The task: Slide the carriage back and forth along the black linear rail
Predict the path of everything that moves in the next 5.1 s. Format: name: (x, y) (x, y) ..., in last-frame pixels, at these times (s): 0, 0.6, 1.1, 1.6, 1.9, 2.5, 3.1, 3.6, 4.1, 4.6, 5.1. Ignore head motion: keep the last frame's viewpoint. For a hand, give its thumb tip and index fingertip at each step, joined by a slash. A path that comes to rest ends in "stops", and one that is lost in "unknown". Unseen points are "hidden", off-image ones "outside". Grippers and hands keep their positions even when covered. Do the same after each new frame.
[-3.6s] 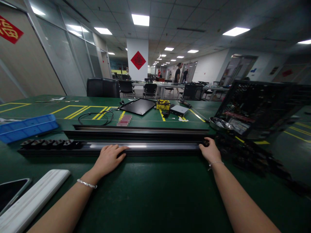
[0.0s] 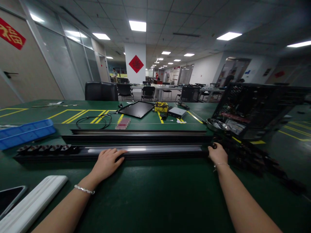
left hand: (123, 157)/(126, 151) (123, 157)/(126, 151) (122, 153)/(123, 148) (84, 149)/(73, 145) (84, 150)/(74, 148) (85, 149)/(76, 149) (85, 150)/(76, 149) (85, 150)/(75, 150) (85, 150)/(78, 149) (86, 150)/(79, 149) (89, 150)/(78, 149)
right hand: (209, 146)/(212, 143) (216, 146)/(215, 142) (194, 142)/(200, 132) (177, 148)/(175, 142) stops

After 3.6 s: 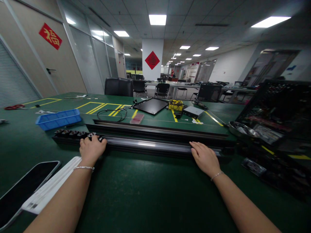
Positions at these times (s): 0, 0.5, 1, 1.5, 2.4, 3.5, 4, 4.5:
left hand: (105, 139)/(96, 138) (104, 139)/(98, 138) (105, 139)/(99, 138) (107, 139)/(98, 138) (107, 139)/(100, 138) (106, 140)/(103, 138) unknown

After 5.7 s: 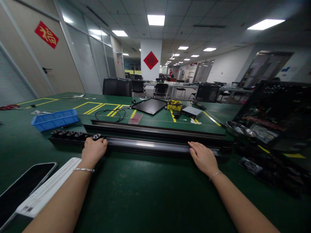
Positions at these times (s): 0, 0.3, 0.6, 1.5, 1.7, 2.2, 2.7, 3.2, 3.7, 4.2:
left hand: (106, 139)/(104, 142) (106, 139)/(104, 142) (106, 139)/(105, 142) (107, 139)/(106, 142) (107, 139)/(106, 141) (107, 139)/(106, 142) (107, 138)/(106, 142) (108, 139)/(105, 141) (108, 139)/(103, 134) (104, 139)/(98, 139)

